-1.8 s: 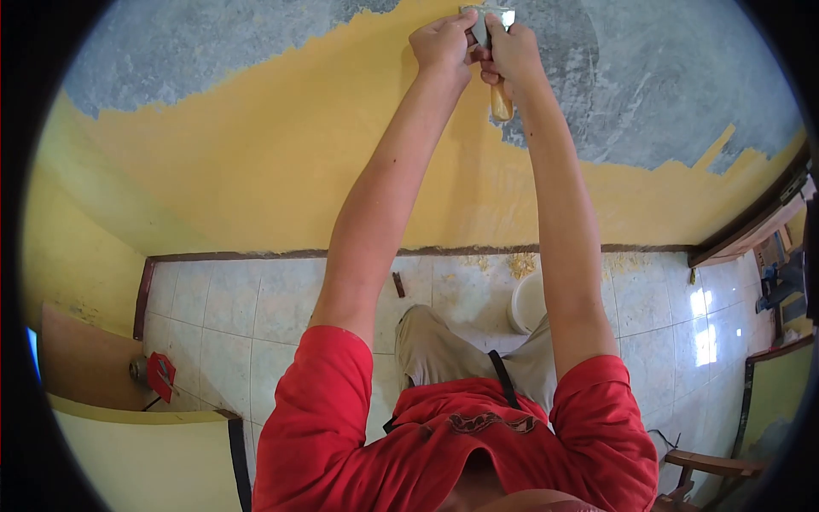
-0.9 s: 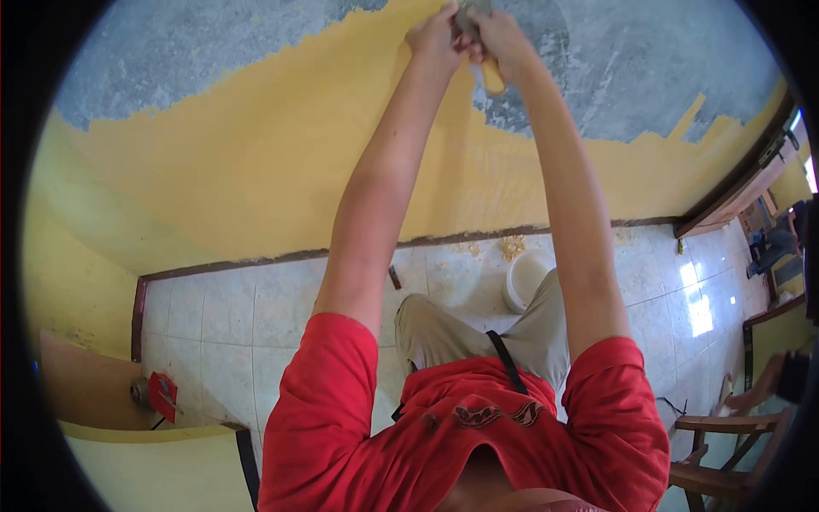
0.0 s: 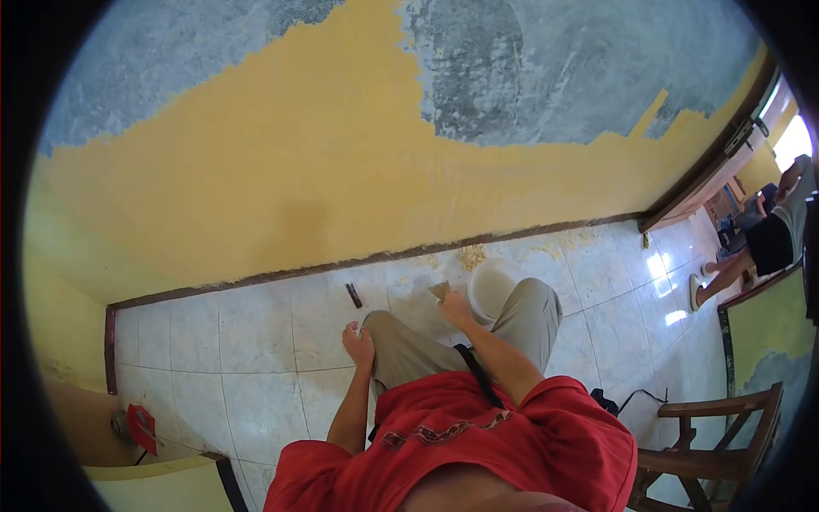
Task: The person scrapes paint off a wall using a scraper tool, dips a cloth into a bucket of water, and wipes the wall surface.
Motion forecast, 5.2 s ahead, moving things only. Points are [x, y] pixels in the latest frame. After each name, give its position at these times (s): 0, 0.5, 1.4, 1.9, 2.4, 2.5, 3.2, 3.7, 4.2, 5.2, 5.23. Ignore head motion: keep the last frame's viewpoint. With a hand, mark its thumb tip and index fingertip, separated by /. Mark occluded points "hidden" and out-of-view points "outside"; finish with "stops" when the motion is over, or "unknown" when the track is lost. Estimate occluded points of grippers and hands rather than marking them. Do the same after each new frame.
metal scraper with wooden handle: [447, 300] [450, 286] [457, 114] [455, 116] [456, 117] [449, 114] [447, 115] [436, 110] [440, 131] [441, 95] [441, 95]
left hand: [364, 328]/[357, 322] [367, 328]/[361, 320] [441, 124]/[450, 123] [439, 125]/[446, 125] [436, 126]/[443, 127] [433, 124]/[440, 125] [427, 126]/[435, 123] [425, 122]/[431, 120] [407, 133]/[415, 140] [426, 107]/[435, 107] [425, 108]/[435, 107]
right hand: [442, 296]/[446, 285] [444, 276]/[446, 272] [452, 115]/[469, 118] [450, 115]/[468, 115] [446, 116]/[465, 118] [440, 114]/[462, 115] [431, 117]/[456, 118] [423, 115]/[449, 115] [430, 130]/[444, 136] [437, 93]/[451, 97] [436, 91]/[450, 96]

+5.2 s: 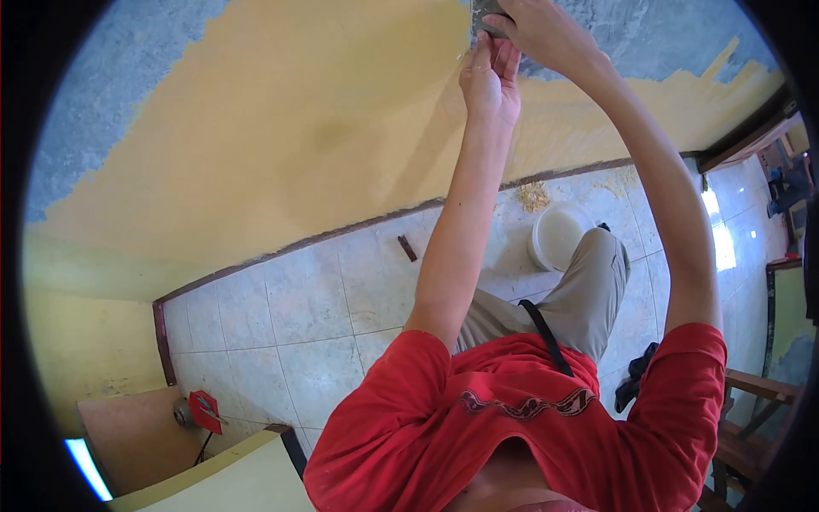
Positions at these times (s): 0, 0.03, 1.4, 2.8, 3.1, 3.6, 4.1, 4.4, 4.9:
metal scraper with wooden handle: [499, 19] [500, 20] [500, 20] [485, 18] [488, 14] [487, 17] [531, 256] [532, 260] [496, 148]
left hand: [476, 36]/[489, 35] [475, 36]/[488, 35] [471, 29]/[483, 33] [461, 27]/[472, 29] [458, 29]/[469, 31] [457, 39]/[469, 38] [403, 334]/[408, 334] [406, 387]/[411, 384] [445, 283]/[443, 278]
right hand: [494, 17]/[513, 22] [493, 15]/[511, 21] [491, 16]/[505, 28] [479, 14]/[502, 25] [473, 13]/[499, 28] [473, 24]/[500, 38] [523, 239]/[519, 241] [525, 247]/[523, 248] [501, 148]/[494, 153]

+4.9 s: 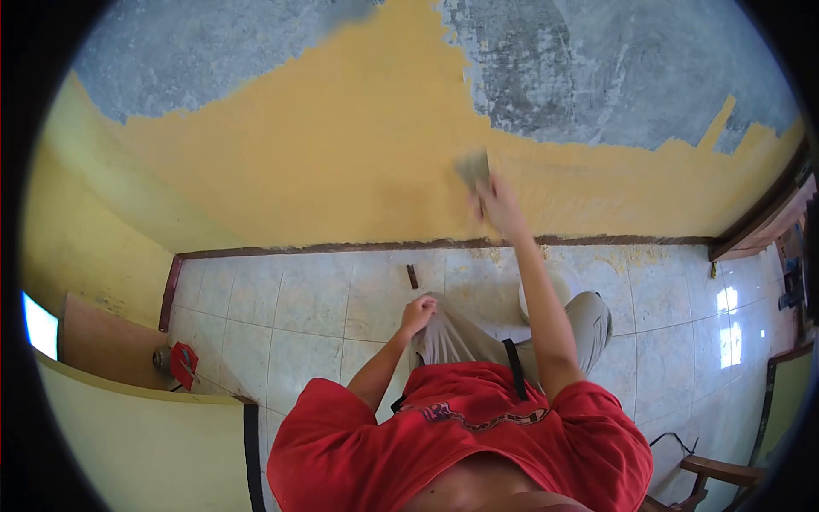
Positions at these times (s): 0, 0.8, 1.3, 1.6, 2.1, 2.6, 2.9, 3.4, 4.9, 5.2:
metal scraper with wooden handle: [479, 184] [486, 283] [490, 85] [481, 81] [472, 80] [471, 54] [471, 63] [465, 63] [460, 37] [454, 32]
left hand: [431, 305]/[431, 301] [431, 297]/[428, 297] [473, 100]/[483, 98] [471, 97]/[480, 93] [467, 97]/[477, 91] [470, 70]/[481, 65] [467, 71]/[479, 68] [467, 70]/[480, 67] [460, 52]/[470, 45] [464, 48]/[476, 44]
right hand: [482, 184]/[477, 188] [483, 269]/[482, 273] [487, 87]/[502, 87] [479, 83]/[494, 83] [470, 82]/[488, 82] [486, 62]/[496, 64] [479, 63]/[486, 63] [475, 57]/[489, 65] [470, 38]/[480, 39] [465, 34]/[485, 38]

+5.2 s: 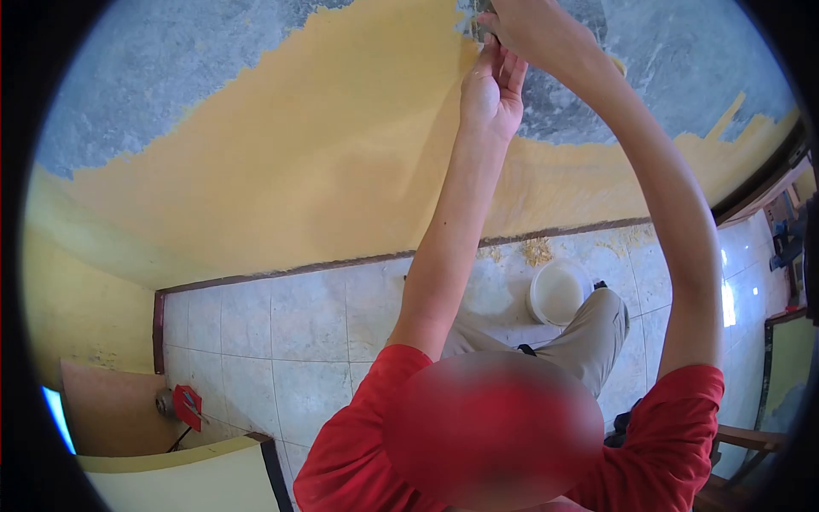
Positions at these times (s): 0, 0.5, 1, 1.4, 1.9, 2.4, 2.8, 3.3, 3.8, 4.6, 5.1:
metal scraper with wooden handle: [491, 23] [483, 27] [512, 180] outside [507, 309] [505, 317] [503, 322] stops
small dark-handled paintbrush: [412, 288] [412, 288] [412, 288] [412, 288] [412, 288] [412, 288] [412, 288] [418, 274] [504, 284] [529, 289] [559, 291]
left hand: [484, 40]/[497, 35] [468, 38]/[479, 38] [451, 266]/[451, 263] [397, 387]/[397, 385] [406, 403]/[406, 402] unknown
right hand: [492, 23]/[515, 29] [481, 17]/[500, 31] [529, 184]/[522, 176] [529, 17]/outside [510, 318]/[509, 308] unknown

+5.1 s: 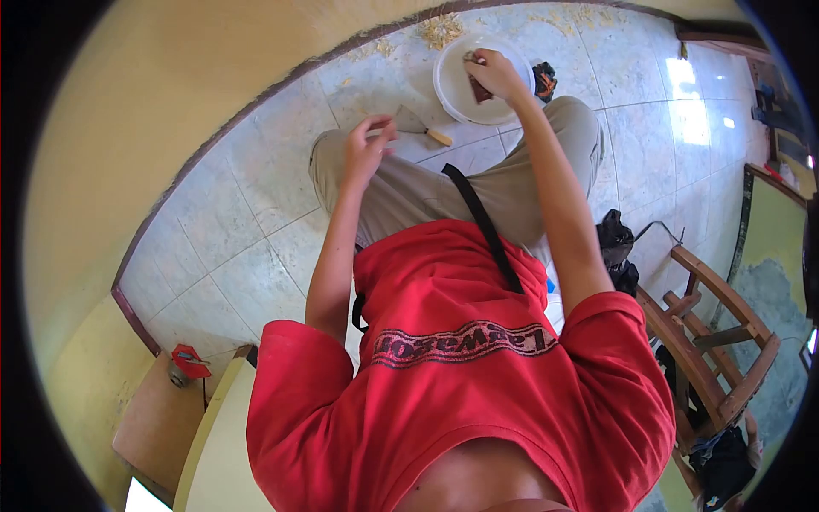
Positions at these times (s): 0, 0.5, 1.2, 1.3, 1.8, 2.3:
left hand: [390, 125]/[390, 117] [348, 138]/[347, 132] [351, 140]/[349, 134] [351, 140]/[348, 134] [351, 141]/[348, 139] [366, 146]/[365, 137]
right hand: [463, 68]/[466, 64] [477, 82]/[480, 80] [479, 83]/[485, 82] [478, 87]/[482, 82] [467, 70]/[480, 80] [468, 81]/[473, 77]

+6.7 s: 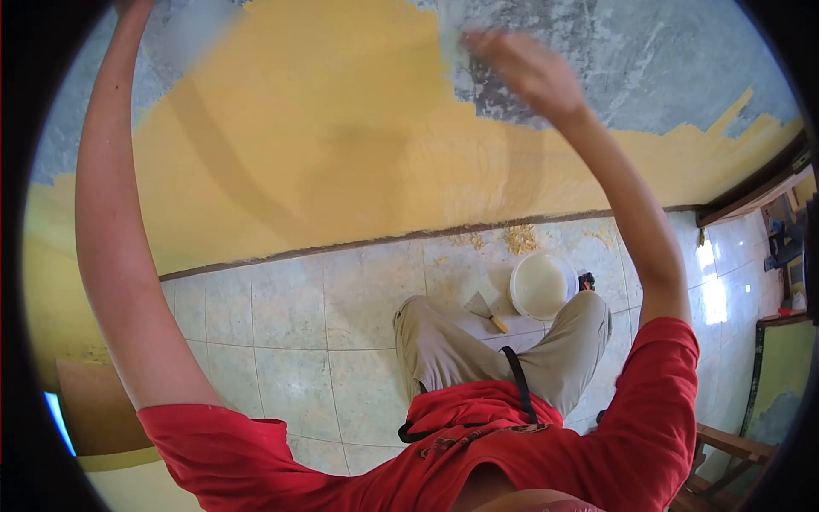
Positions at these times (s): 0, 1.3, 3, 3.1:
small dark-handled paintbrush: hidden [489, 79] hidden [525, 34]

